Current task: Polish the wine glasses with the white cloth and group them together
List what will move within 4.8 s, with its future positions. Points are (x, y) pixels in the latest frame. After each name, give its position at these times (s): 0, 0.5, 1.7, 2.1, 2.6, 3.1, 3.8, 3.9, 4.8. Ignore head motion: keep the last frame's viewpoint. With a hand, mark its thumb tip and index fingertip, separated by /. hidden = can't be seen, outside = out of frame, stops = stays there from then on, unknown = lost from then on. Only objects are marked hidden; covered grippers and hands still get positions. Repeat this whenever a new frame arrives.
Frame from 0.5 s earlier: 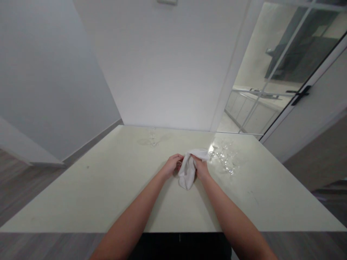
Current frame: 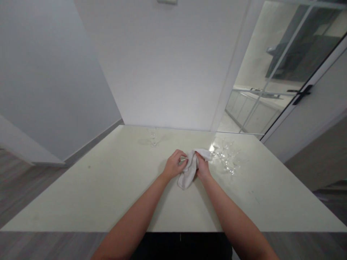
left hand: (187, 161)/(187, 158) (182, 155)/(182, 156) (184, 158)/(182, 152) (185, 158)/(181, 158) (185, 158)/(182, 156) (186, 161)/(184, 156) (187, 159)/(186, 160) (185, 156)/(184, 159) (171, 147)/(176, 155)

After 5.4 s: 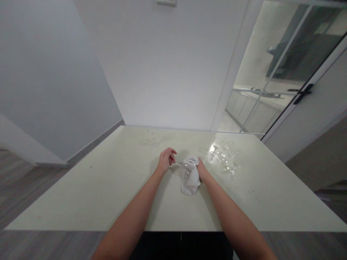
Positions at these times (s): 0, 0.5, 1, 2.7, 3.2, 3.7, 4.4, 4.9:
white cloth: (191, 176) (190, 176) (191, 176) (193, 165) (192, 164) (188, 184) (189, 186) (184, 172)
clear wine glass: (183, 165) (183, 166) (183, 165) (188, 160) (184, 159) (183, 158) (181, 159) (174, 152)
left hand: (171, 149)/(176, 154) (170, 148)/(175, 153) (170, 148)/(176, 154) (188, 158)/(190, 161) (183, 155)/(182, 152) (181, 158)/(187, 155) (181, 157)/(186, 154) (171, 147)/(173, 144)
right hand: (186, 164)/(188, 166) (185, 168)/(185, 165) (189, 161)/(188, 161) (194, 155)/(194, 154) (191, 157)/(189, 156) (179, 170)/(180, 177) (178, 171)/(178, 179) (185, 159)/(184, 159)

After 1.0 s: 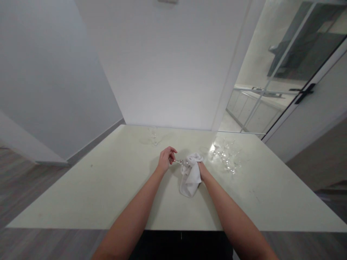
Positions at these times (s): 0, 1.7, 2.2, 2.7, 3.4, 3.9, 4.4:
white cloth: (191, 175) (194, 164) (192, 163) (189, 183) (189, 185) (185, 171) (184, 177)
clear wine glass: (183, 164) (188, 160) (184, 159) (184, 157) (181, 158) (174, 151) (182, 156)
left hand: (170, 147)/(177, 153) (188, 157)/(191, 160) (184, 154)/(182, 151) (181, 157)/(188, 154) (181, 156)/(186, 153) (172, 146)/(173, 144) (189, 161)/(183, 145)
right hand: (189, 160)/(189, 160) (195, 155)/(194, 153) (192, 156)/(189, 155) (179, 169)/(180, 176) (178, 170)/(178, 178) (186, 158)/(184, 158) (184, 160)/(181, 159)

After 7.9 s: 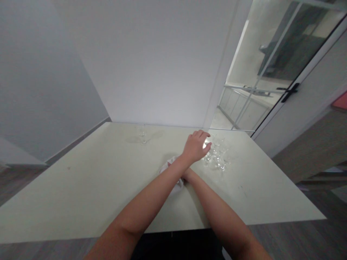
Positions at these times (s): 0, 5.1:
clear wine glass: (143, 134) (179, 156)
left hand: (209, 144)/(209, 137) (173, 148)/(177, 154)

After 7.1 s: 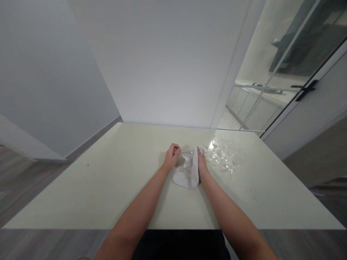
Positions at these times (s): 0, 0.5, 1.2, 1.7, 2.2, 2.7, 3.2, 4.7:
left hand: (180, 149)/(180, 151) (181, 150)/(180, 150) (180, 149)/(179, 154) (179, 149)/(178, 156) (176, 147)/(178, 154) (179, 151)/(179, 153) (173, 146)/(175, 151) (171, 147)/(173, 152)
right hand: (198, 150)/(194, 150) (197, 150)/(195, 149) (196, 150)/(194, 150) (199, 150)/(192, 150) (190, 154)/(191, 151) (202, 149)/(194, 152) (198, 149)/(189, 151) (193, 151)/(188, 152)

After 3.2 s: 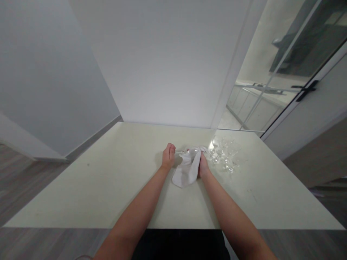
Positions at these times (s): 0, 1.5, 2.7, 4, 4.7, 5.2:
left hand: (173, 146)/(175, 151) (171, 147)/(173, 152) (172, 148)/(174, 152) (174, 147)/(174, 152) (166, 143)/(171, 149) (185, 150)/(182, 153)
right hand: (198, 149)/(189, 151) (193, 151)/(189, 152) (195, 150)/(187, 155) (196, 150)/(188, 153) (199, 148)/(194, 147) (190, 154)/(189, 150)

